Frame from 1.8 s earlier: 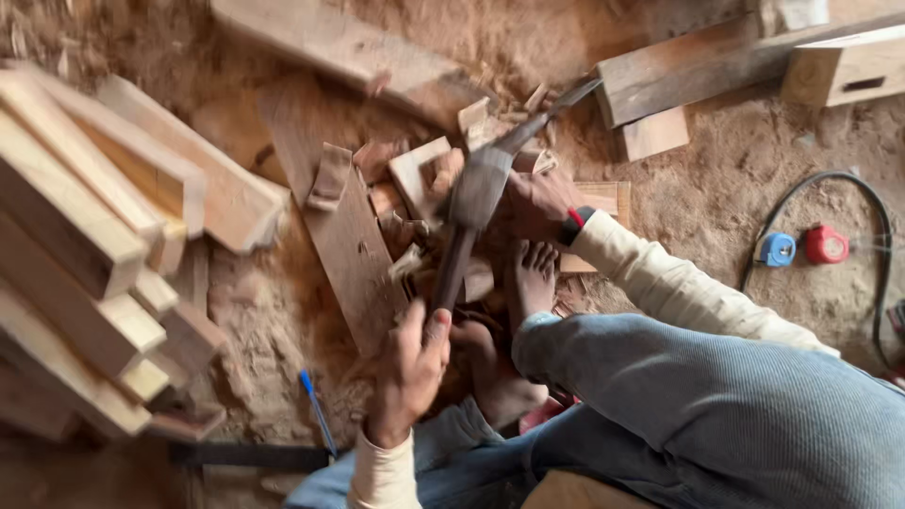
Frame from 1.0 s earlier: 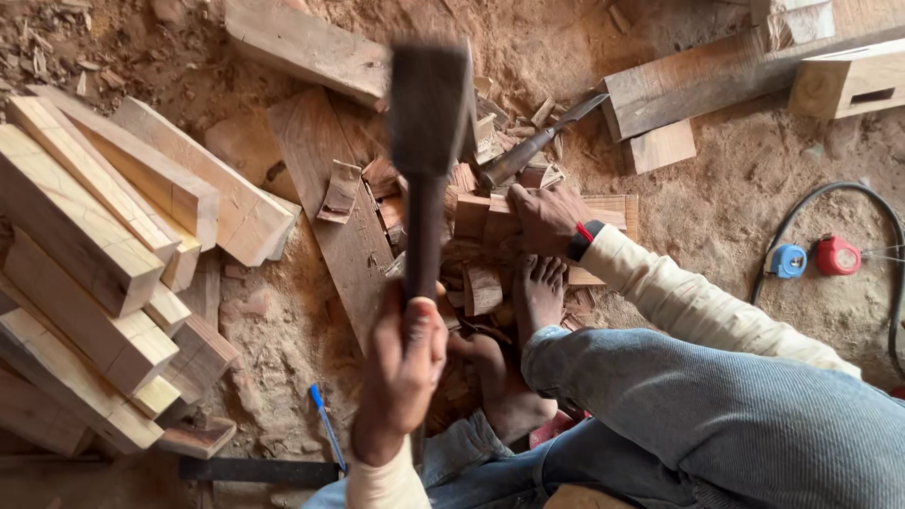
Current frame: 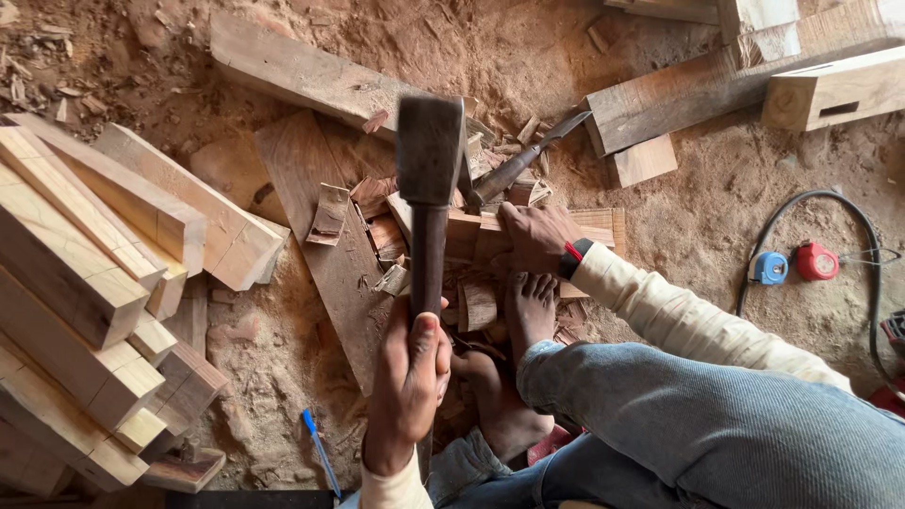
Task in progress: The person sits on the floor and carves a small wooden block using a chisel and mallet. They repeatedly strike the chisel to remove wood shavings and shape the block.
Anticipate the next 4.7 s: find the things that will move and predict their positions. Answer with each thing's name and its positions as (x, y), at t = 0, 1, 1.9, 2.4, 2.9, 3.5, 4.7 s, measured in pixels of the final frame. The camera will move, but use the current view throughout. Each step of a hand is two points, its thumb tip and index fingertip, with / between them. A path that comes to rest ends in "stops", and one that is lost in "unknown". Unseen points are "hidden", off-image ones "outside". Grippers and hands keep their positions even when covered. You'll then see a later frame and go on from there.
metal adze with dark wooden handle: (428, 219) (425, 230) (446, 270) (433, 267) (453, 266) (441, 248) (375, 326)
notched wooden block: (506, 240) (509, 237) (517, 253) (512, 244) (511, 237) (511, 230) (518, 222)
left hand: (423, 323)/(444, 316) (426, 321)/(449, 322) (447, 327)/(465, 334) (437, 324)/(461, 331) (450, 321)/(461, 332) (442, 320)/(459, 329) (393, 402)/(368, 399)
right hand: (491, 257)/(513, 216) (496, 250)/(516, 212) (502, 239)/(516, 213) (494, 254)/(518, 216) (495, 256)/(518, 219) (494, 256)/(514, 215) (463, 245)/(458, 221)

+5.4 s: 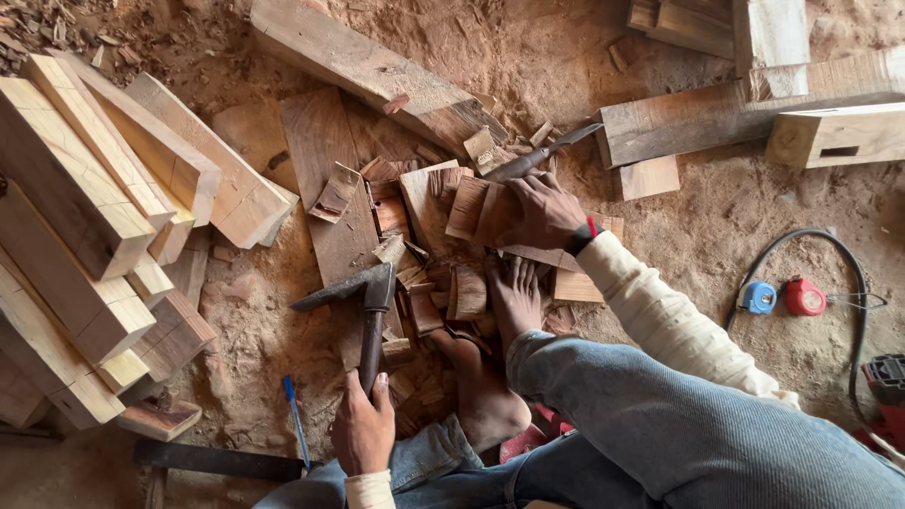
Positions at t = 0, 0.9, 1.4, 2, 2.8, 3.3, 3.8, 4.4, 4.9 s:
metal adze with dark wooden handle: (375, 308) (370, 308) (429, 250) (456, 217) (456, 201) (466, 198) (447, 202) (455, 225) (451, 231)
notched wooden block: (520, 222) (519, 243) (515, 246) (524, 238) (523, 246) stops
left hand: (382, 375)/(361, 376) (370, 377)/(366, 377) (430, 328)/(452, 329) (459, 300)/(453, 276) (445, 302)/(465, 304) (450, 294)/(467, 304) (434, 298)/(455, 304) (452, 295)/(468, 313) (453, 306)/(470, 319)
right hand: (505, 233)/(508, 179) (497, 261)/(505, 212) (497, 266)/(507, 215) (499, 256)/(510, 218) (498, 261)/(515, 222) (499, 265)/(516, 221) (498, 262)/(519, 224) stops

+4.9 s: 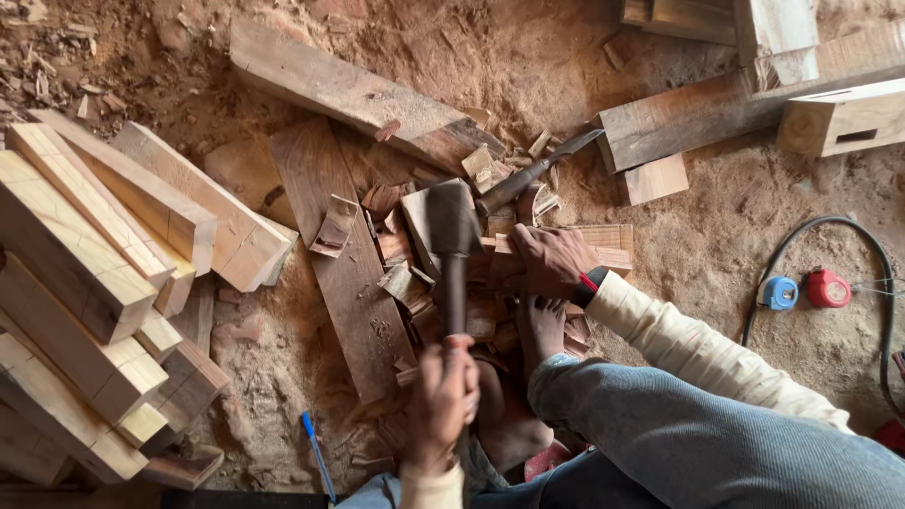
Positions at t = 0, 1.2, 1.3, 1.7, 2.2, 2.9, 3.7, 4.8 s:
metal adze with dark wooden handle: (452, 263) (457, 287) (433, 275) (454, 278) (468, 289) (450, 300) (394, 347) (396, 358)
notched wooden block: (530, 264) (540, 273) (535, 271) (537, 266) (539, 270) (536, 264) (534, 255) (582, 252)
left hand: (460, 343)/(480, 353) (457, 349)/(476, 360) (440, 353)/(466, 360) (457, 342)/(479, 350) (469, 347)/(487, 354) (456, 378)/(463, 379) (405, 417)/(380, 417) (590, 307)/(500, 259)
right hand: (502, 282)/(525, 243) (508, 282)/(528, 245) (509, 271)/(527, 245) (507, 280)/(524, 241) (506, 283)/(527, 243) (516, 270)/(515, 220) (479, 233)/(482, 208) (597, 170)/(557, 189)

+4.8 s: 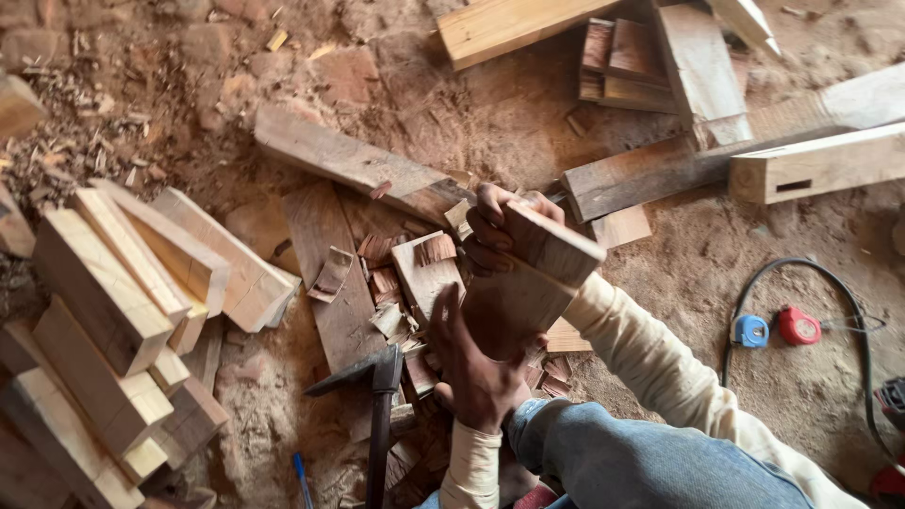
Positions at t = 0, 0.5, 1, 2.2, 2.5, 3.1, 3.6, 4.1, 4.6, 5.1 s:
metal adze with dark wooden handle: (382, 393) (382, 393) (382, 393) (359, 358) (403, 322) (427, 298) (427, 300) (434, 300) (424, 290) (416, 284)
notched wooden block: (526, 283) (465, 265) (505, 266) (510, 301) (506, 301) (508, 296) (507, 301) (508, 307) stops
left hand: (540, 334)/(460, 290) (491, 327)/(472, 303) (488, 375)/(483, 348) (370, 425)/(378, 433) (422, 399)/(434, 395) (433, 364)/(448, 381) (434, 359)/(441, 373) (436, 362)/(444, 372) (428, 366)/(433, 370) (415, 367)/(430, 359)
right hand: (532, 214)/(499, 229) (494, 254)/(485, 200) (489, 278)/(476, 230) (494, 313)/(492, 258) (493, 316)/(496, 261) (506, 311)/(495, 258) (510, 304)/(497, 258) (491, 319)/(506, 275) (507, 322)/(509, 283) (506, 324)/(513, 286)

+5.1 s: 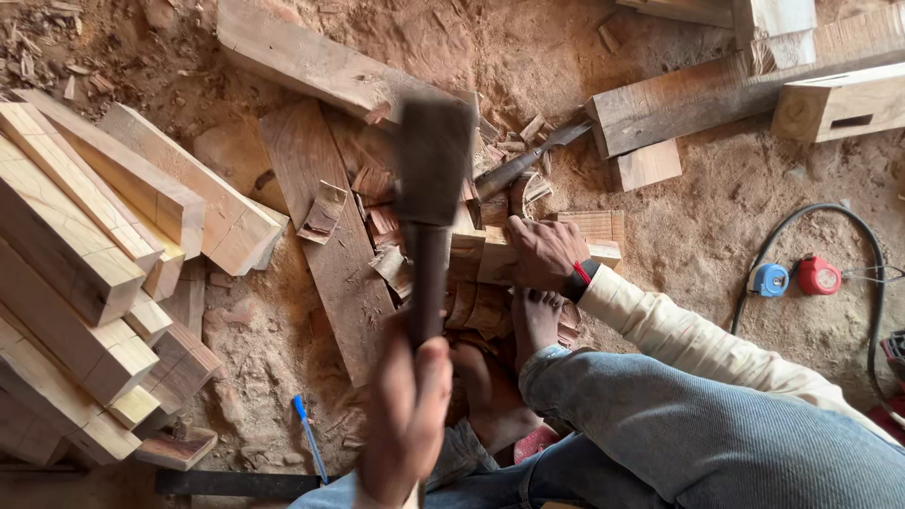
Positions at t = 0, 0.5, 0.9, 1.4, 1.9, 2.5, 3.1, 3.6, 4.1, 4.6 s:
metal adze with dark wooden handle: (430, 238) (445, 250) (413, 231) (394, 216) (440, 207) (397, 208) (397, 182) (406, 199) (479, 230) (433, 263)
notched wooden block: (519, 259) (521, 247) (517, 249) (520, 239) (524, 242) (518, 237) (517, 237) (526, 235) (529, 230) (523, 234)
left hand: (434, 336)/(448, 323) (448, 340)/(453, 345) (420, 344)/(432, 350) (407, 338)/(416, 322) (443, 309)/(449, 312) (409, 330)/(417, 327) (404, 334)/(416, 325) (410, 323)/(423, 319) (460, 319)/(449, 316) (433, 331)/(435, 340)
right hand: (513, 273)/(521, 232) (511, 260)/(514, 201) (513, 260)/(511, 208) (507, 256)/(510, 198) (516, 252)/(516, 202) (516, 248)/(512, 194) (507, 253)/(515, 206) (507, 255)/(525, 210) (504, 250)/(523, 203) (503, 254)/(519, 209)

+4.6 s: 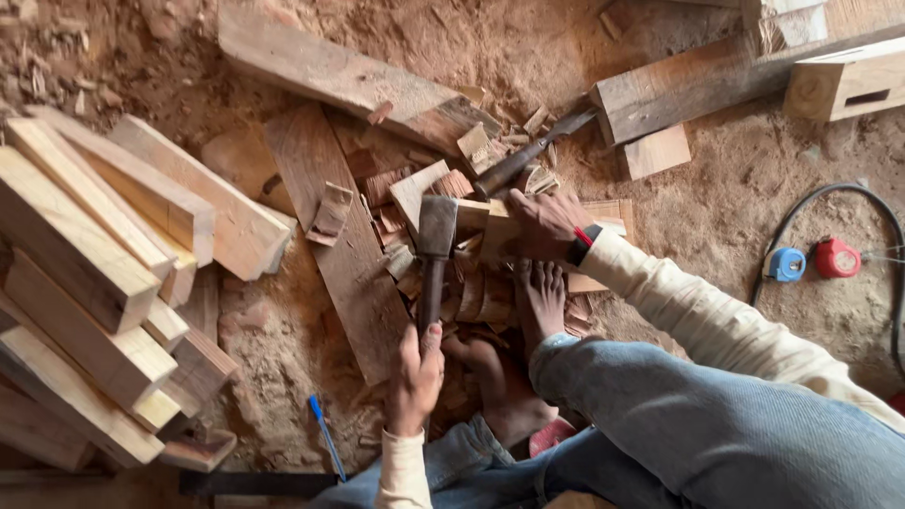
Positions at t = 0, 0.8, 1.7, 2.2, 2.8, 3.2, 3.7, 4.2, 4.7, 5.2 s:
metal adze with dark wooden handle: (433, 264) (395, 235) (413, 206) (408, 206) (407, 192) (449, 243) (449, 241) (451, 244) (452, 234) (442, 222)
left hand: (435, 331)/(438, 340) (422, 360)/(437, 352) (432, 314)/(449, 325) (424, 313)/(447, 320) (418, 335)/(438, 334) (455, 315)/(467, 332) (457, 307)/(464, 329) (457, 313)/(469, 332) (460, 309)/(471, 336) (453, 317)/(465, 344)

